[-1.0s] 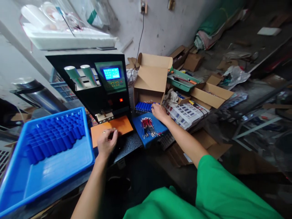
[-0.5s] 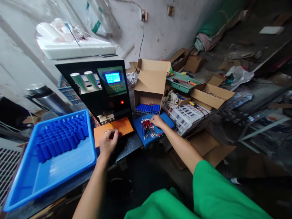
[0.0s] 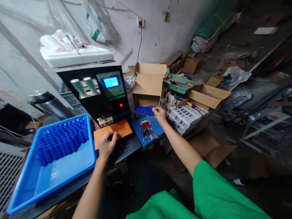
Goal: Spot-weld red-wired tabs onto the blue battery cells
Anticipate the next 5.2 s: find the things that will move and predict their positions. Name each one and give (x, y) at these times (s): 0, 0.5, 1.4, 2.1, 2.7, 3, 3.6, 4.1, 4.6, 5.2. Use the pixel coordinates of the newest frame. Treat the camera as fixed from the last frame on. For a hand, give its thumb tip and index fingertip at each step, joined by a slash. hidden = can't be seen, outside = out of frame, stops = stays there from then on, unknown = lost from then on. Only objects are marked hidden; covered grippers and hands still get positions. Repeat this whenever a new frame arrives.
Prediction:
red and black wire lead with tabs: (153, 112) (138, 123) (118, 141) (119, 135) (121, 132) (120, 132) (117, 128) stops
left hand: (116, 133)/(116, 134) (134, 137)/(131, 135) (110, 145)/(111, 146) (75, 155)/(73, 150) (110, 134)/(108, 132) (113, 133)/(113, 134) (114, 133)/(114, 130) stops
right hand: (152, 108)/(153, 110) (136, 119)/(137, 121) (118, 138)/(121, 139) (118, 134)/(120, 136) (119, 132)/(121, 134) (118, 131)/(120, 134) (116, 127)/(118, 129) (112, 128)/(113, 130) stops

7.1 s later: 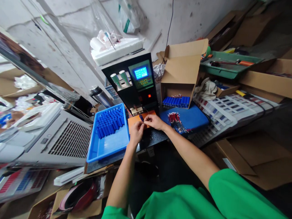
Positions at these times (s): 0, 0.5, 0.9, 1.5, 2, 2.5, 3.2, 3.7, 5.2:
blue battery cell: (142, 119) (140, 118) (139, 121) (140, 118) (140, 118) (140, 118) (140, 119) (141, 119) (177, 97)
red and black wire lead with tabs: (145, 122) (146, 119) (145, 118) (145, 116) (143, 115) (143, 115) (143, 115) (143, 115) (178, 93)
left hand: (144, 123)/(144, 124) (145, 125)/(145, 117) stops
right hand: (143, 122)/(145, 122) (148, 116)/(149, 118) (147, 115)/(149, 117) (145, 113)/(147, 115) (141, 115)/(143, 116) (141, 115)/(142, 116) (141, 115)/(141, 116) (141, 116)/(142, 116) (178, 100)/(176, 99)

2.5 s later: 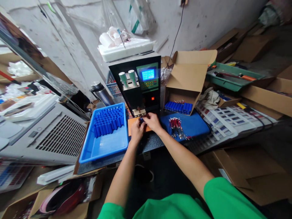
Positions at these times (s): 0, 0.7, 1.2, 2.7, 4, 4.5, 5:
blue battery cell: (141, 120) (141, 121) (142, 121) (180, 103) hidden hidden hidden
red and black wire lead with tabs: (145, 117) (144, 118) (145, 118) (182, 99) hidden hidden hidden
right hand: (142, 117)/(143, 118) (143, 117)/(143, 118) (143, 118)/(143, 118) (181, 105)/(178, 105) (185, 105)/(181, 101) (184, 105)/(183, 100) (181, 116)/(180, 117)

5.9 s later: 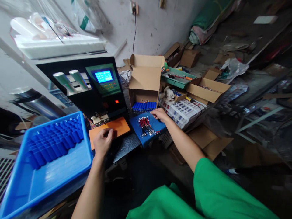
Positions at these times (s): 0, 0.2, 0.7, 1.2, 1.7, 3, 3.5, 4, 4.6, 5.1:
red and black wire lead with tabs: (151, 114) (151, 107) (130, 121) (119, 134) (111, 149) (123, 131) (111, 127) stops
left hand: (113, 130)/(112, 131) (112, 129)/(112, 131) (126, 134)/(123, 132) (115, 139)/(116, 142) (111, 151)/(112, 154) (111, 130)/(110, 129) stops
right hand: (149, 112)/(152, 114) (148, 105)/(152, 107) (129, 119)/(134, 120) (117, 135)/(119, 131) (111, 149)/(113, 149) (122, 130)/(124, 131) (109, 126)/(111, 128) (108, 127)/(109, 128) stops

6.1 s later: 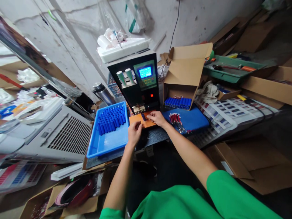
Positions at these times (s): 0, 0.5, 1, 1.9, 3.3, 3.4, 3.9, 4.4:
left hand: (142, 124)/(141, 123) (145, 122)/(145, 122) (146, 123)/(147, 118) (146, 117)/(145, 116) (145, 118)/(144, 115) (144, 118)/(144, 115) (145, 118)/(144, 115) (146, 119)/(144, 117)
right hand: (146, 115)/(150, 119) (144, 118)/(147, 119) (148, 115)/(150, 118) (148, 112)/(150, 115) (143, 114)/(144, 115) (143, 114)/(144, 115) (142, 114)/(143, 115) (143, 118)/(144, 117)

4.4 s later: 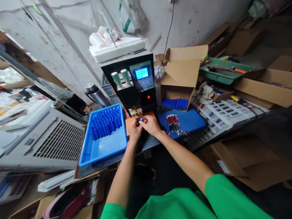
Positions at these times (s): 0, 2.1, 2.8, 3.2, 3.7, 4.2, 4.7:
blue battery cell: (141, 120) (173, 100) hidden hidden hidden hidden hidden
red and black wire lead with tabs: (144, 120) (175, 94) hidden hidden hidden hidden hidden
red and black wire lead with tabs: hidden hidden (174, 113) (175, 107) (175, 103) (156, 121) (144, 128)
left hand: (144, 122)/(141, 120) (143, 120)/(142, 119) (143, 120)/(142, 121) (143, 120)/(143, 121) (144, 121)/(145, 120) (151, 128)/(152, 125) (144, 128)/(144, 131)
right hand: (140, 121)/(141, 120) (174, 100)/(172, 99) (175, 111)/(176, 110) (175, 106)/(177, 109) (174, 98)/(177, 102) (156, 114)/(158, 117) (144, 129)/(146, 127)

